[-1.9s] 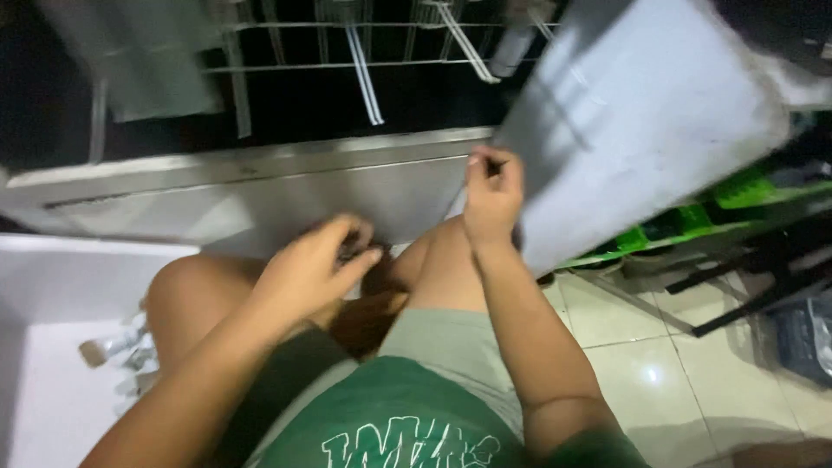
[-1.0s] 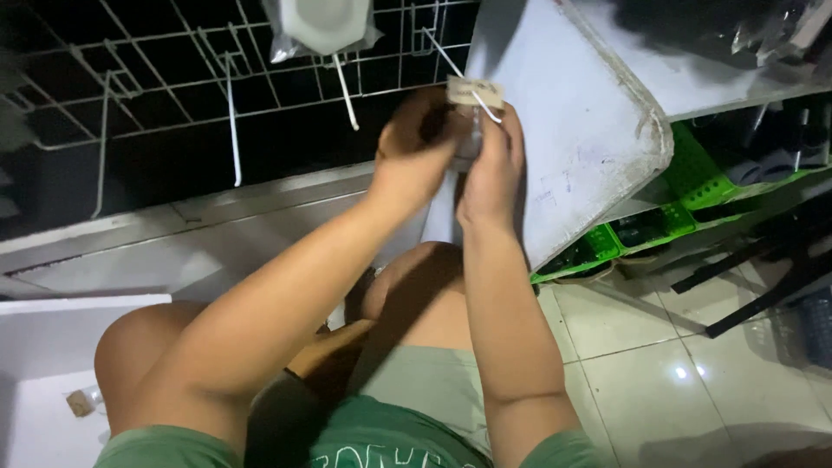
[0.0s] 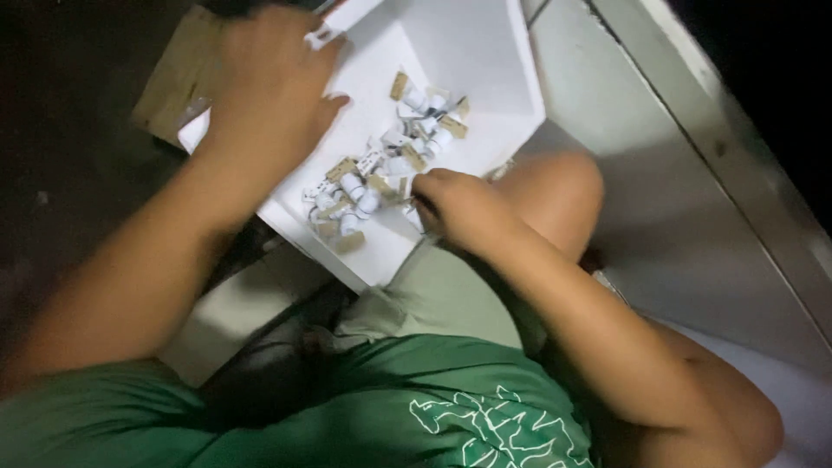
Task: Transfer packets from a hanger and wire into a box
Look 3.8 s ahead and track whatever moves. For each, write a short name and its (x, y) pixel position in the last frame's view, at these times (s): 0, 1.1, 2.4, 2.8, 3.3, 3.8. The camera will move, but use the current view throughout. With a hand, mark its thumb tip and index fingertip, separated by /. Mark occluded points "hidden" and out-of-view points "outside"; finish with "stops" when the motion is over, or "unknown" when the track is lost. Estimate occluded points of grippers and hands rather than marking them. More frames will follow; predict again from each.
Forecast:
white foam box: (383, 130) (385, 39) (434, 53) (489, 96) (484, 131) (492, 212)
left hand: (343, 109)/(339, 42) outside outside outside (318, 40)/outside (340, 90)/(335, 15)
right hand: (417, 205)/(417, 197) (334, 131)/(332, 104) (358, 141)/(373, 115) (373, 117)/(369, 77) (554, 61)/(564, 58) (540, 136)/(568, 143)

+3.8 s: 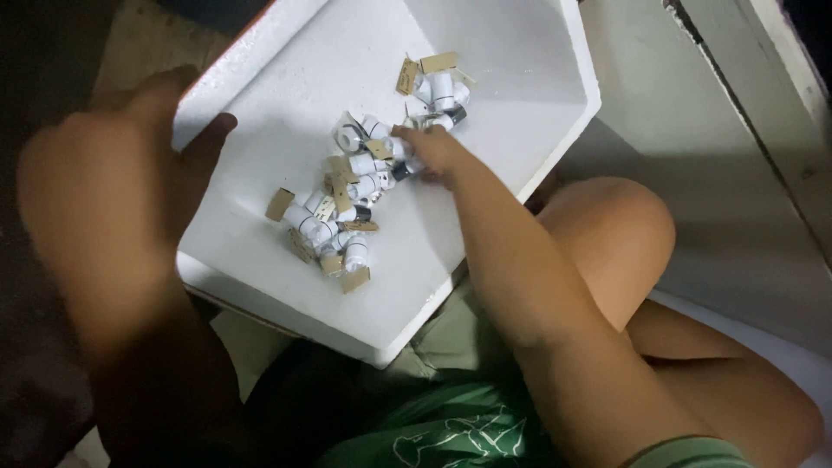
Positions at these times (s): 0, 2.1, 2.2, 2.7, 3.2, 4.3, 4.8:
white foam box: (387, 169) (43, 424) stops
left hand: (222, 124)/(192, 77) (251, 263)/(193, 209) (283, 265)/(234, 212) (298, 165)/(258, 118) outside (240, 362)/(240, 354) (248, 258)/(236, 228)
right hand: (393, 128)/(419, 133) (441, 286)/(442, 282) (440, 284)/(439, 279) (375, 271)/(388, 210) (270, 119)/outside (268, 394)/(250, 369) (294, 279)/(334, 191)

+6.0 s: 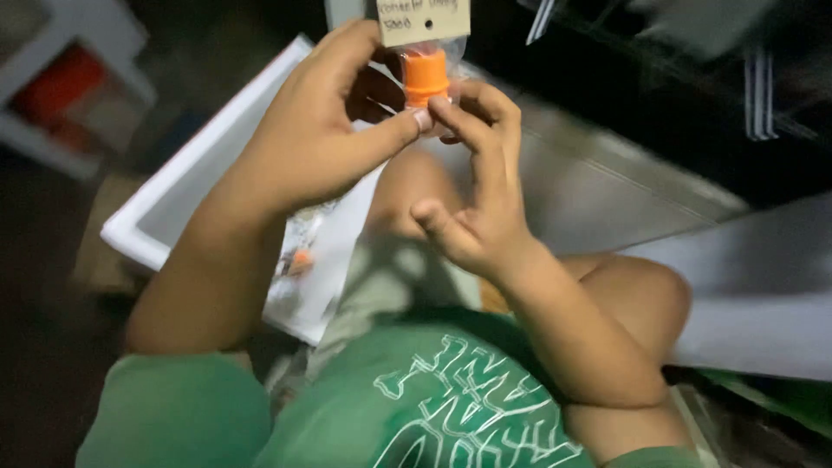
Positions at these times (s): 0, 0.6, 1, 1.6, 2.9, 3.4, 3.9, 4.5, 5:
orange connector packet: hidden hidden hidden outside (359, 204) hidden hidden hidden hidden
orange connector packet: hidden hidden hidden hidden hidden hidden outside outside (354, 186)
left hand: (428, 106)/(425, 38) (336, 238)/(336, 236) (458, 28)/outside outside (355, 210)/(353, 199) outside outside outside (360, 200)/(348, 187)
right hand: (421, 205)/(440, 99) (359, 263)/(352, 233) (561, 56)/outside outside (374, 225)/(368, 193) outside outside (617, 98)/outside (365, 218)/(363, 190)

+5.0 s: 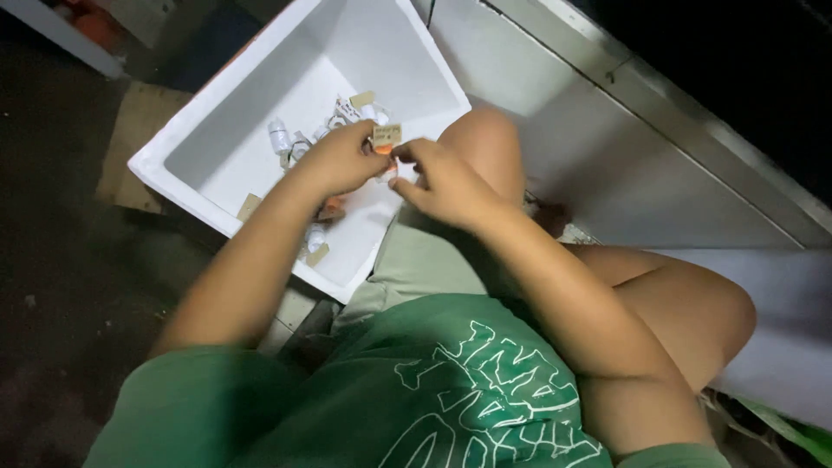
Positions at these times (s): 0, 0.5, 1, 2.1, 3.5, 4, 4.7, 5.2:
orange connector packet: hidden hidden hidden outside hidden hidden (250, 242) (250, 242)
left hand: (391, 161)/(380, 144) (381, 151)/(374, 139) outside outside outside unknown
right hand: (395, 181)/(396, 151) (441, 143)/(447, 112) outside (564, 196)/outside unknown

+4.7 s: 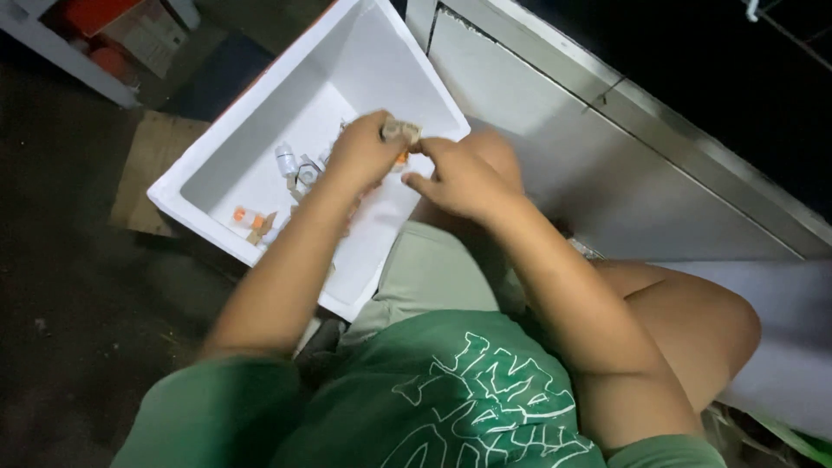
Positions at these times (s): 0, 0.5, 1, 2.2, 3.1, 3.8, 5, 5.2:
orange connector packet: hidden hidden hidden hidden hidden hidden (410, 91) (350, 209)
left hand: (405, 137)/(394, 134) (424, 110)/(422, 96) unknown
right hand: (409, 171)/(413, 151) (515, 123)/(524, 93) outside (426, 133)/(435, 121) outside outside (423, 142)/(437, 82) (394, 202)/(388, 179)

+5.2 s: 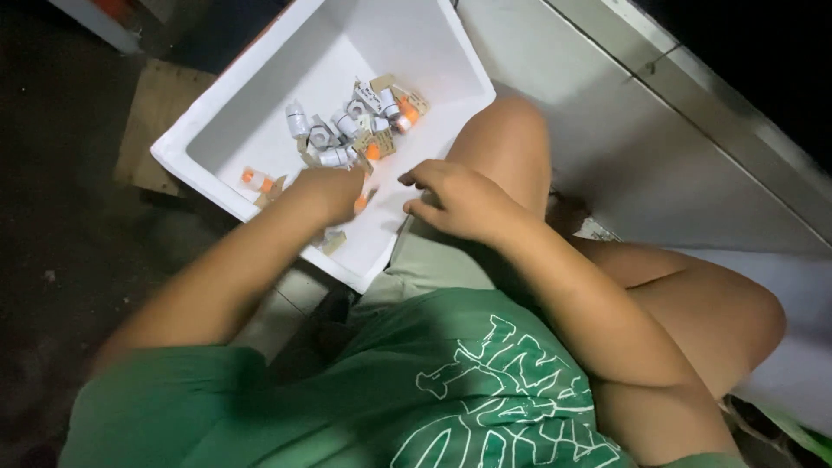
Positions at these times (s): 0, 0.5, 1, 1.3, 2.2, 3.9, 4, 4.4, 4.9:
left hand: (351, 211)/(352, 187) (471, 138)/(465, 71) unknown
right hand: (413, 201)/(408, 177) (680, 89)/(717, 46) outside outside (576, 188)/(648, 43) (523, 210)/(521, 212) (518, 211)/(516, 214) unknown

